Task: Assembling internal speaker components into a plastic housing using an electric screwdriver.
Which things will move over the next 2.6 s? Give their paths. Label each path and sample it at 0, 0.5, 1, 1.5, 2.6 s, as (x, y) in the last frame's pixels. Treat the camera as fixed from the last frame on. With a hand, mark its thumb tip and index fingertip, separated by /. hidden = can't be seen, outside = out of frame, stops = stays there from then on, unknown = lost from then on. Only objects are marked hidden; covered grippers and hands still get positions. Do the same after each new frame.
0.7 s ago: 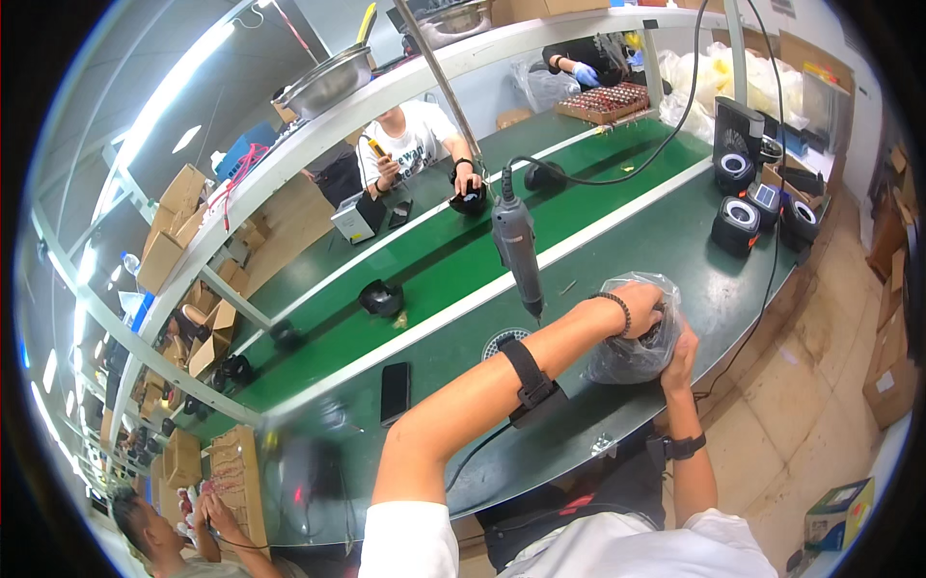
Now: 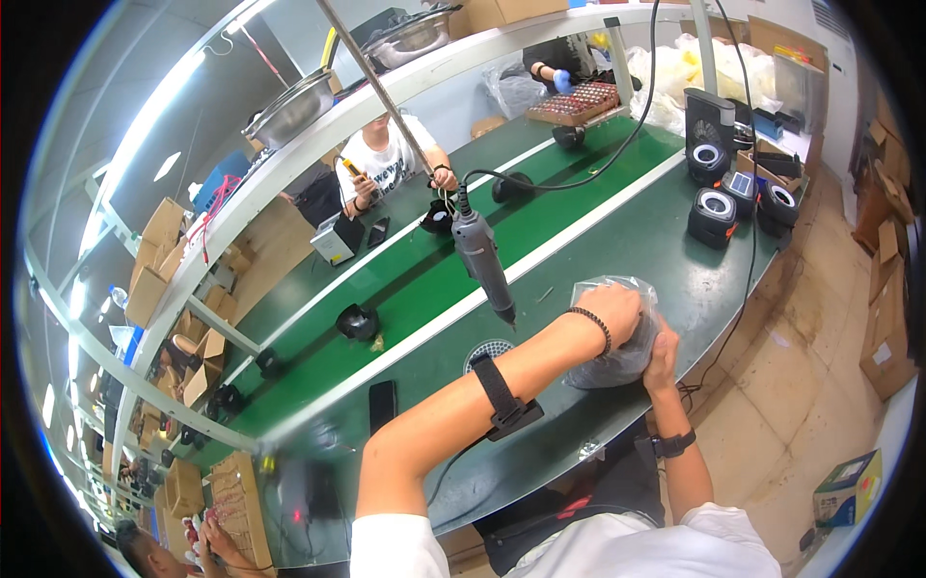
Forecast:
handful of small black screws: hidden hidden hidden (468, 350) (496, 361)
left hand: (628, 317)/(620, 316) (628, 311)/(619, 312) (535, 340)/(543, 352) (449, 330)/(461, 336) (478, 354)/(490, 344)

